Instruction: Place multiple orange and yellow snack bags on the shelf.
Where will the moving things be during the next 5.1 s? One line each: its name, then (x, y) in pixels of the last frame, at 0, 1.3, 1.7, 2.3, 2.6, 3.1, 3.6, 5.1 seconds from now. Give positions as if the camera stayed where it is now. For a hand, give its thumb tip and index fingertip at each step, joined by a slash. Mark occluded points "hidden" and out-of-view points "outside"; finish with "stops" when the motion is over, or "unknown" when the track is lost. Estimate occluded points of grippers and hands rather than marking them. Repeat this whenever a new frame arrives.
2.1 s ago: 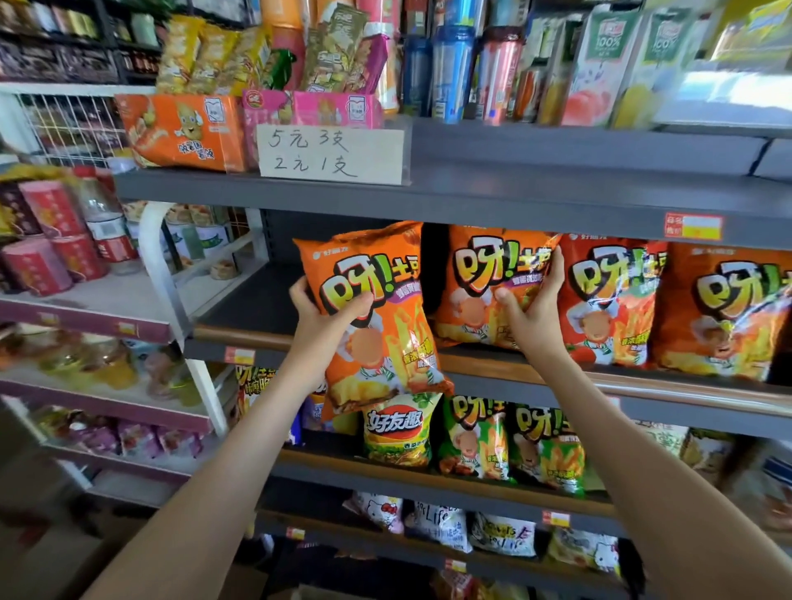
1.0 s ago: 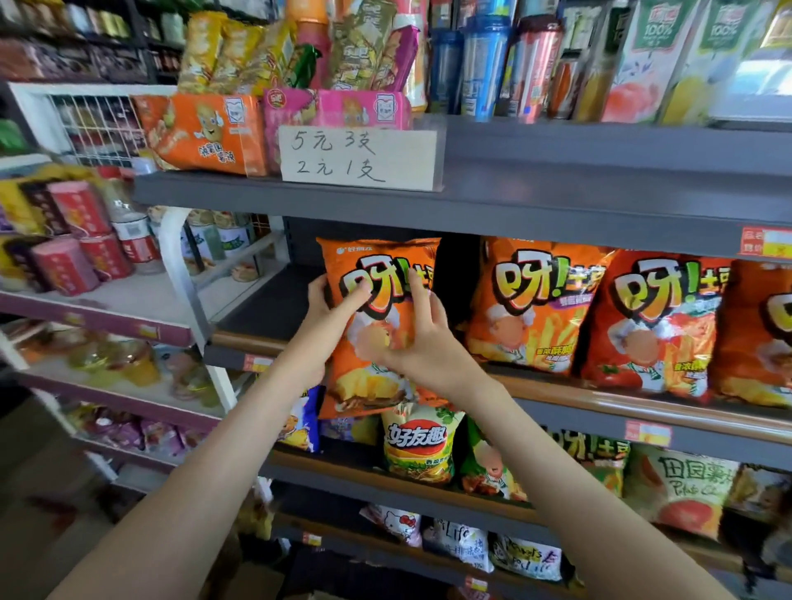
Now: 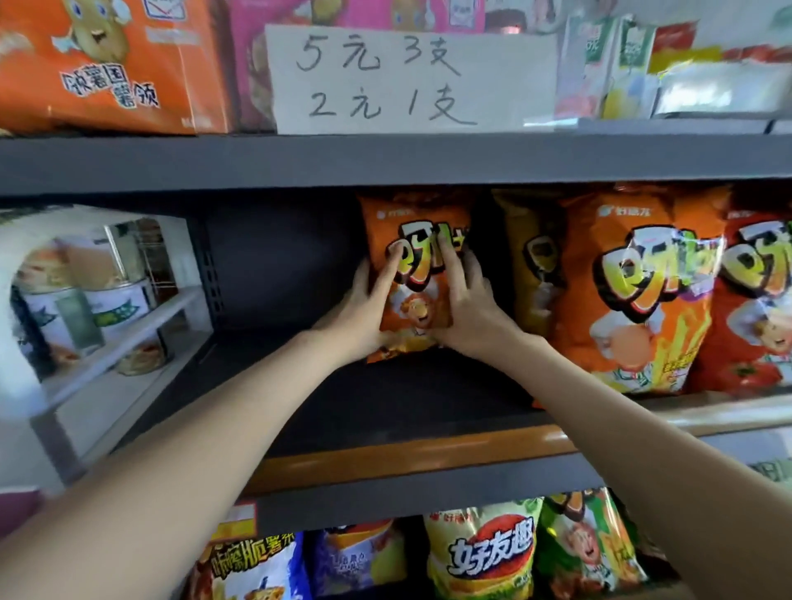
orange potato snack bag: (417, 272) (405, 270) (434, 252) (421, 261) (444, 248) stops
left hand: (411, 334)/(402, 240) (396, 319)/(382, 263) (423, 325)/(398, 245) (422, 317)/(371, 257) (373, 425)/(336, 372) outside outside outside
right hand: (418, 328)/(441, 234) (402, 333)/(423, 233) (440, 316)/(445, 228) (430, 327)/(434, 246) (423, 422)/(425, 368) outside outside outside

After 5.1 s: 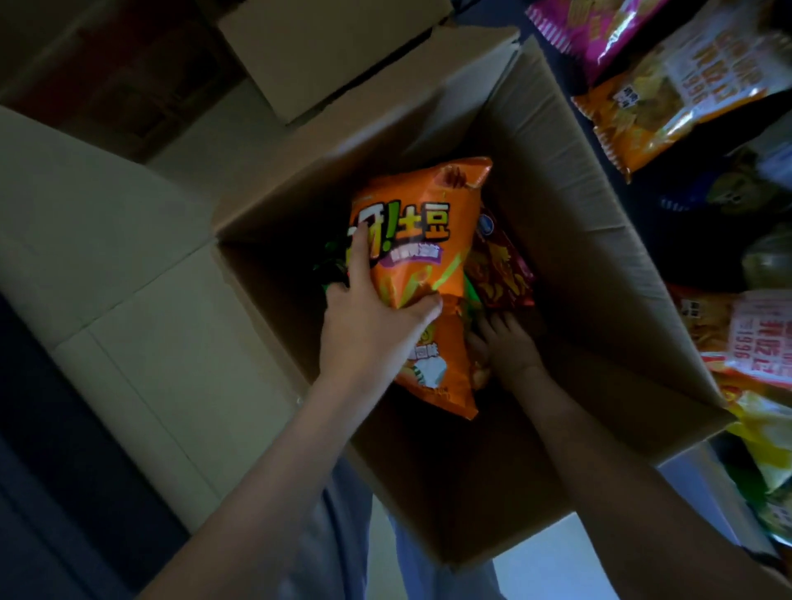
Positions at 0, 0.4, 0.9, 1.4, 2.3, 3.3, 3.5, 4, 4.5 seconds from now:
orange potato snack bag: (418, 278) (405, 273) (457, 71) hidden hidden hidden hidden hidden hidden
orange potato snack bag: (478, 365) (466, 375) (588, 367) hidden hidden hidden hidden hidden hidden
right hand: (483, 357)/(464, 323) (502, 359)/(481, 331) (683, 444)/(700, 343) unknown

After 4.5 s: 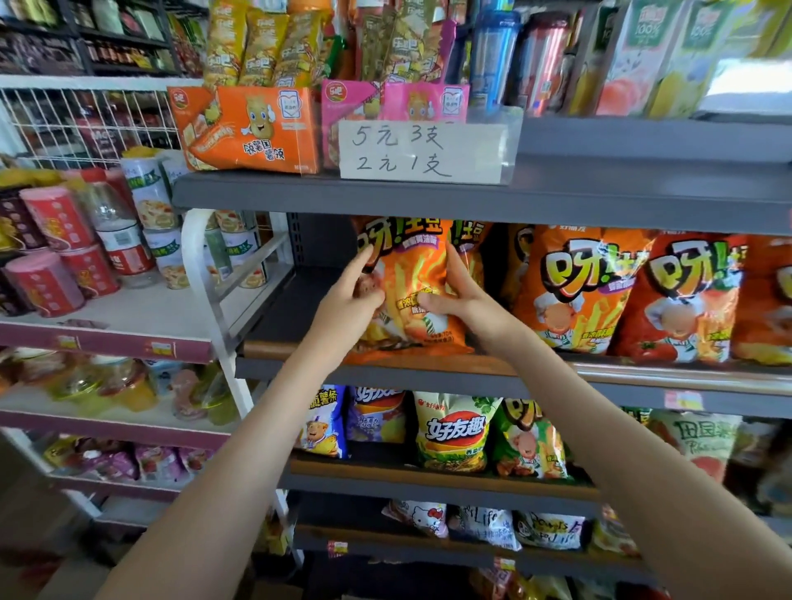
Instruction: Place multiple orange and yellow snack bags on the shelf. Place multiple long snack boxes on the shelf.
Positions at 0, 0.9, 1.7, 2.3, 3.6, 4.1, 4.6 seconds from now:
orange potato snack bag: (406, 285) (437, 281) (449, 282) stops
left hand: (382, 283)/(373, 240) (430, 319)/(412, 248) (429, 332)/(415, 279) outside/(231, 588) outside outside outside
right hand: (414, 303)/(438, 242) (443, 313)/(455, 257) (456, 345)/(457, 297) (331, 551)/(340, 513) outside outside outside

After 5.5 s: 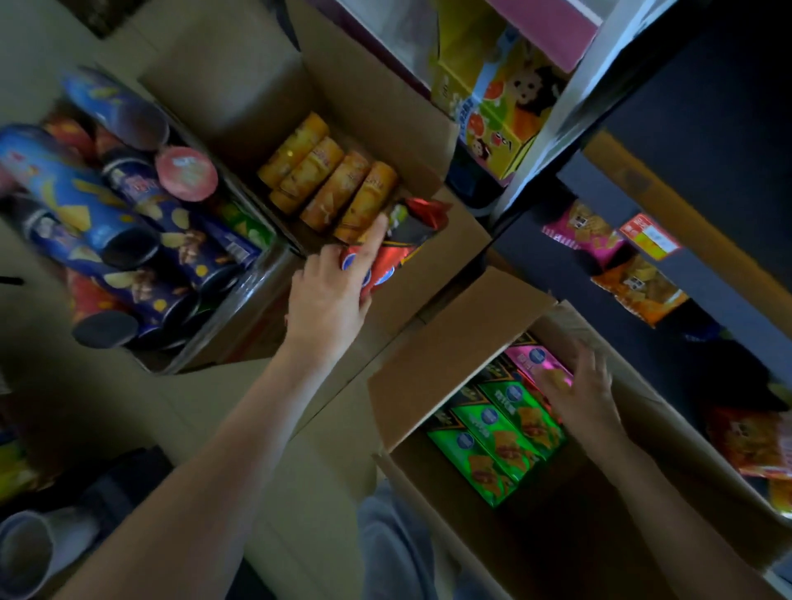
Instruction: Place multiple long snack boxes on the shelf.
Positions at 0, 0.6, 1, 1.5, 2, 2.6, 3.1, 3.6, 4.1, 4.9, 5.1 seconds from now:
long red chip pack: (381, 251) (388, 317) (400, 323) (371, 314) hidden hidden hidden hidden hidden hidden hidden
long green chip pack: (520, 406) (510, 402) (513, 401) (578, 413) hidden hidden hidden hidden hidden hidden hidden
left hand: (367, 292)/(372, 215) (384, 340)/(389, 294) (391, 341)/(400, 297) (375, 344)/(352, 259) unknown
right hand: (535, 371)/(565, 336) (493, 415)/(505, 372) (493, 410)/(516, 367) (570, 444)/(626, 382) unknown

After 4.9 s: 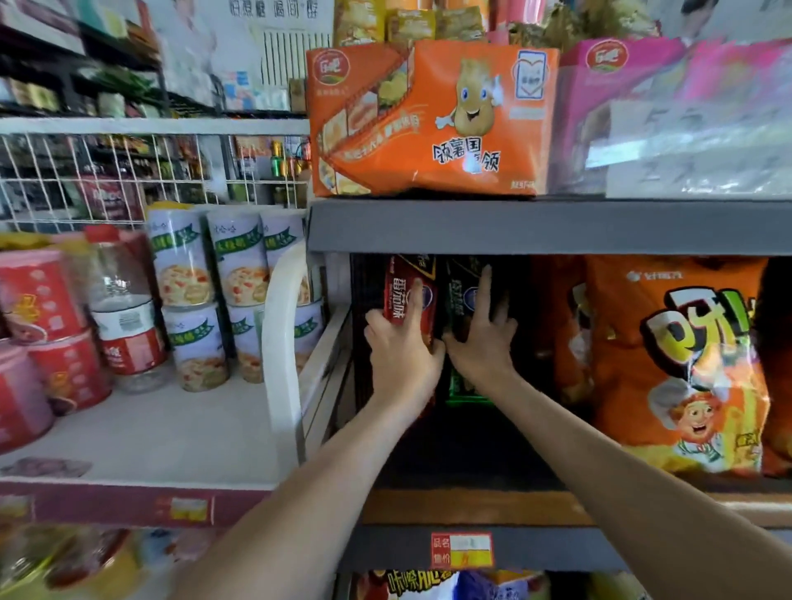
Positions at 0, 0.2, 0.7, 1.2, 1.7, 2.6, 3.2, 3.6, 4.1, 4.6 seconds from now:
long red chip pack: (408, 309) (412, 295) (416, 294) (412, 306) (438, 331) stops
long green chip pack: (470, 322) (469, 306) (483, 298) (481, 307) (485, 319) stops
left hand: (441, 333)/(413, 272) (437, 323)/(411, 268) (442, 329)/(415, 268) (428, 349)/(418, 279) outside outside outside outside outside outside
right hand: (443, 328)/(489, 262) (444, 324)/(483, 261) (449, 343)/(488, 272) (453, 351)/(478, 279) outside/(536, 593) outside outside outside outside outside

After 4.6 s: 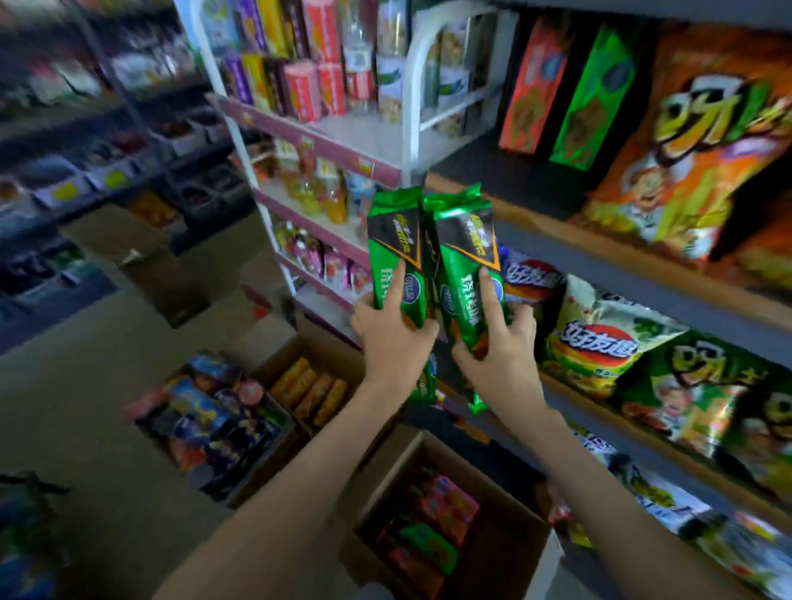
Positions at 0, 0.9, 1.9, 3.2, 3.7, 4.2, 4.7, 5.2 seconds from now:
long green chip pack: (468, 285) (567, 145) (599, 111) (577, 153) (577, 153) hidden hidden hidden
long green chip pack: (401, 282) (481, 121) (535, 96) (520, 148) (520, 148) hidden hidden hidden
left hand: (431, 317)/(399, 259) (488, 110)/(491, 50) (539, 110)/(527, 40) (487, 166)/(492, 117) (405, 414)/(382, 396) (420, 544)/(389, 543) (435, 538)/(401, 534) (435, 533)/(404, 530)
right hand: (453, 340)/(496, 270) (531, 117)/(590, 107) (549, 121)/(609, 97) (514, 153)/(547, 117) (441, 376)/(444, 353) (446, 514)/(446, 487) (450, 523)/(460, 490) (449, 522)/(461, 498)

